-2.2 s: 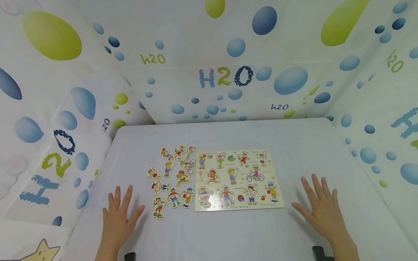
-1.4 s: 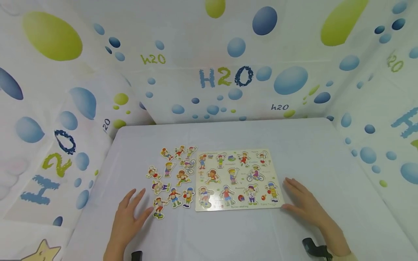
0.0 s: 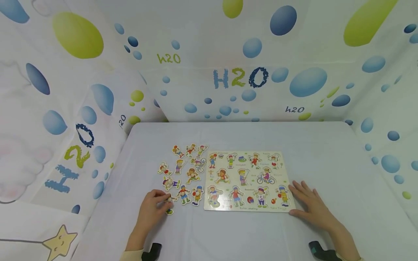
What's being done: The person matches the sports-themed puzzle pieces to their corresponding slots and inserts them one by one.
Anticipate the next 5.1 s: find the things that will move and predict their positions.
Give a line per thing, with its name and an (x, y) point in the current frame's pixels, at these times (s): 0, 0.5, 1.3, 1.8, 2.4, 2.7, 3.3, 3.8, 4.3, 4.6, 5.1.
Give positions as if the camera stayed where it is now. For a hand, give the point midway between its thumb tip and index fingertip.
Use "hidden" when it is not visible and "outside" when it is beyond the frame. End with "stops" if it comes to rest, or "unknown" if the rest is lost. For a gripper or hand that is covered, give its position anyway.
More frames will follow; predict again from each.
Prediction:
skateboarder puzzle piece: (169, 204) (169, 203) (173, 200) (193, 195) (210, 195) (213, 197) stops
left hand: (167, 200) (165, 199) (169, 193) (189, 189) (205, 189) (209, 190) (211, 190) (211, 192) (211, 192) (211, 192) (199, 187)

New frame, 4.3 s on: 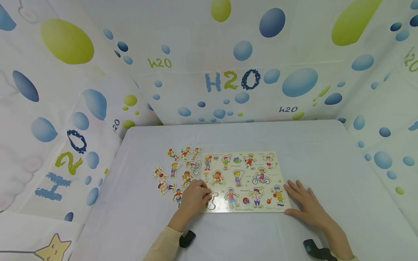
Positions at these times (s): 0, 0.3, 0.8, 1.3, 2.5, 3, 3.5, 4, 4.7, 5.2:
roller skater puzzle piece: (178, 196) (178, 196) (178, 196) (178, 196) (180, 198) (180, 198) (180, 198) (182, 196) (216, 194) (231, 195)
left hand: (206, 194) (206, 194) (194, 189) (176, 190) (176, 196) (176, 196) (175, 196) (176, 194) (212, 192) (226, 194)

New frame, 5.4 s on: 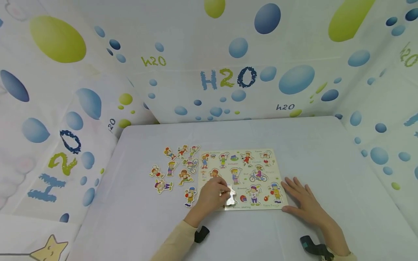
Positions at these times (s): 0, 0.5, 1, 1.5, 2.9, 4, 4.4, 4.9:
left hand: (224, 193) (226, 193) (227, 194) (226, 193) (226, 194) (184, 188) (184, 192) (187, 195)

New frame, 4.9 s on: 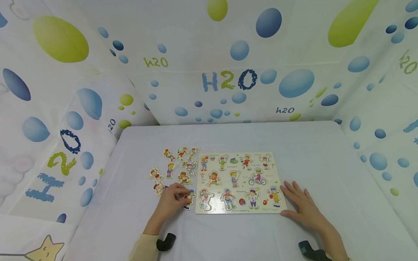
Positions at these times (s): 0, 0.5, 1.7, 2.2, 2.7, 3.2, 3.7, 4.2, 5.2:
basketball player puzzle piece: (189, 199) (190, 199) (189, 199) (196, 192) (236, 189) (269, 195) (275, 197) stops
left hand: (186, 196) (186, 198) (185, 197) (192, 190) (233, 188) (265, 192) (272, 193) stops

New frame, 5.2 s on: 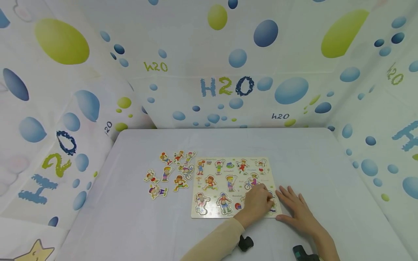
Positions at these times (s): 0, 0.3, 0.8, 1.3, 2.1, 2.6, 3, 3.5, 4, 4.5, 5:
purple-capped football player puzzle piece: (158, 191) (158, 191) (158, 191) (158, 191) (158, 191) (158, 192) (158, 192) (159, 191) (159, 192) (162, 188) (177, 183)
left hand: (268, 200) (267, 197) (231, 180) (166, 175) (151, 187) (155, 188) (155, 189) (154, 189) (154, 189) (157, 185) (174, 181)

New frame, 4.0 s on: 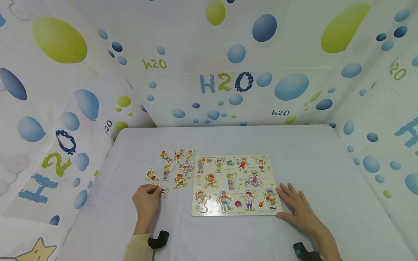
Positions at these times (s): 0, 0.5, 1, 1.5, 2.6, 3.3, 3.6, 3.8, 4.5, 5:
purple-capped football player puzzle piece: (159, 190) (162, 187) (177, 181) (207, 179) (250, 200) stops
left hand: (154, 187) (157, 184) (174, 180) (204, 180) (247, 197) stops

